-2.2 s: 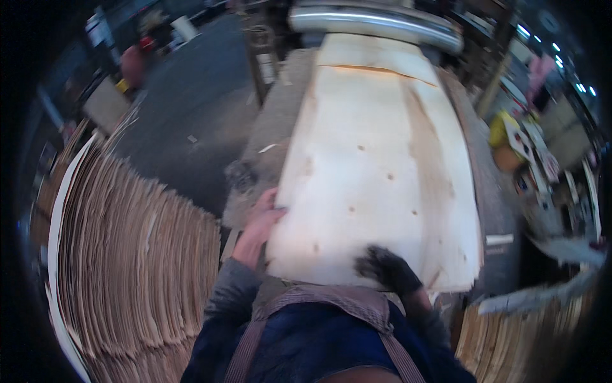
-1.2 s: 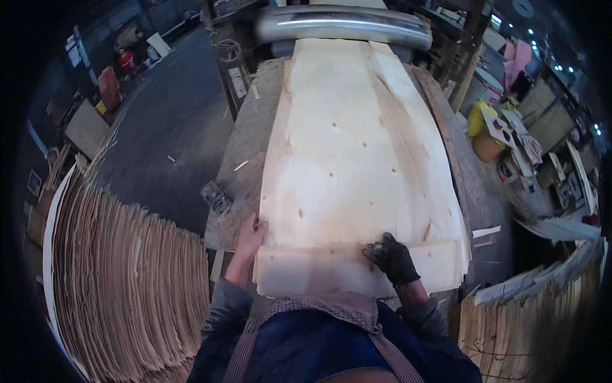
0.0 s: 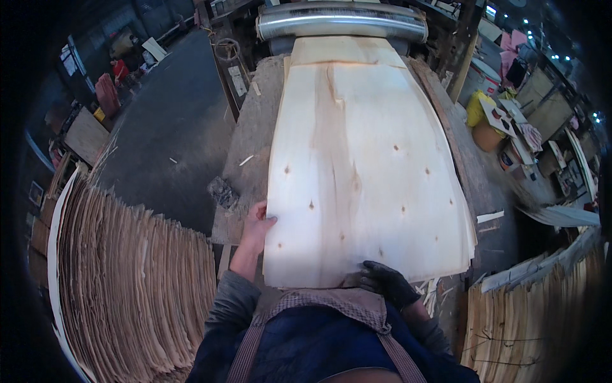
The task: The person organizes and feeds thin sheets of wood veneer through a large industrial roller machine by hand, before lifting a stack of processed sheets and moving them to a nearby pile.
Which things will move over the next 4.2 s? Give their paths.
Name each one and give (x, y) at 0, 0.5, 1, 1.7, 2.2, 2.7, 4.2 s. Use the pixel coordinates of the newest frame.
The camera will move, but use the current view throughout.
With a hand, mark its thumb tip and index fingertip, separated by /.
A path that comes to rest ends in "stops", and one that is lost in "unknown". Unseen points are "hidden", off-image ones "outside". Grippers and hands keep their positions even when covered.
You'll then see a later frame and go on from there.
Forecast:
pale veneer sheet with stripe and small knots: (361, 165) (355, 163) (371, 99) (347, 45) (347, 45) hidden hidden
pale veneer sheet with long brown patch: hidden hidden (360, 238) (366, 164) (364, 162) (360, 103) hidden
pale veneer sheet with curved central streak: hidden hidden hidden hidden hidden (372, 220) (366, 131)
left hand: (275, 218)/(272, 203) (269, 206)/(261, 179) (278, 214)/(267, 196) (274, 218)/(270, 199) (266, 198)/(266, 177) (285, 231)/(271, 214) (268, 213)/(256, 198)
right hand: (378, 268)/(366, 264) (391, 283)/(385, 284) (382, 182)/(374, 186) (371, 241)/(357, 238) (397, 280)/(388, 281) (380, 165)/(372, 168) (393, 219)/(384, 224)

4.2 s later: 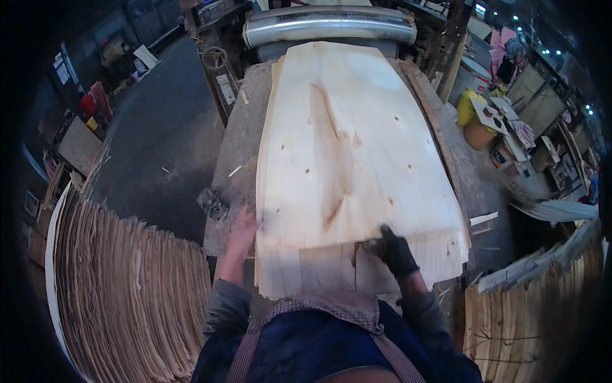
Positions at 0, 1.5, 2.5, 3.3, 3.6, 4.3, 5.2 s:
pale veneer sheet with curved central streak: (352, 142) (323, 47) hidden hidden hidden hidden hidden
veneer sheet with reddish bark marks: (344, 270) (346, 166) (336, 163) (352, 157) (354, 158) (424, 226) (424, 226)
left hand: (258, 224)/(246, 209) (253, 222)/(253, 203) (294, 217)/(276, 205) (288, 214)/(273, 201) (292, 212)/(276, 199) (482, 280)/(496, 252) unknown
right hand: (384, 227)/(375, 232) (388, 289)/(378, 292) (397, 207)/(404, 194) (388, 218)/(391, 208) (420, 301)/(425, 292) unknown

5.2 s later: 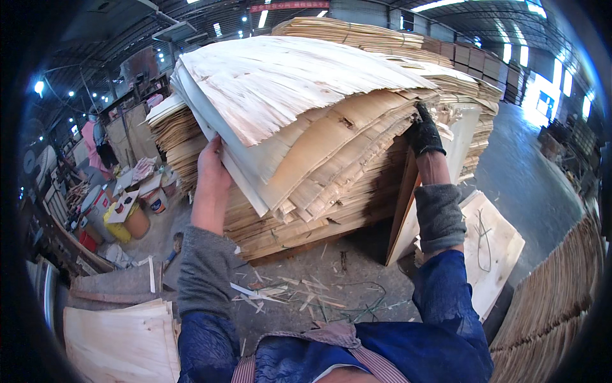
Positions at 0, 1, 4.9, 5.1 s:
bundle of veneer sheets: (306, 110) (257, 163) (144, 378) outside
left hand: (213, 137)/(225, 131) (161, 202)/(164, 185) unknown
right hand: (417, 103)/(411, 101) (433, 170)/(417, 175) (204, 323)/(206, 330) (209, 320)/(209, 324)

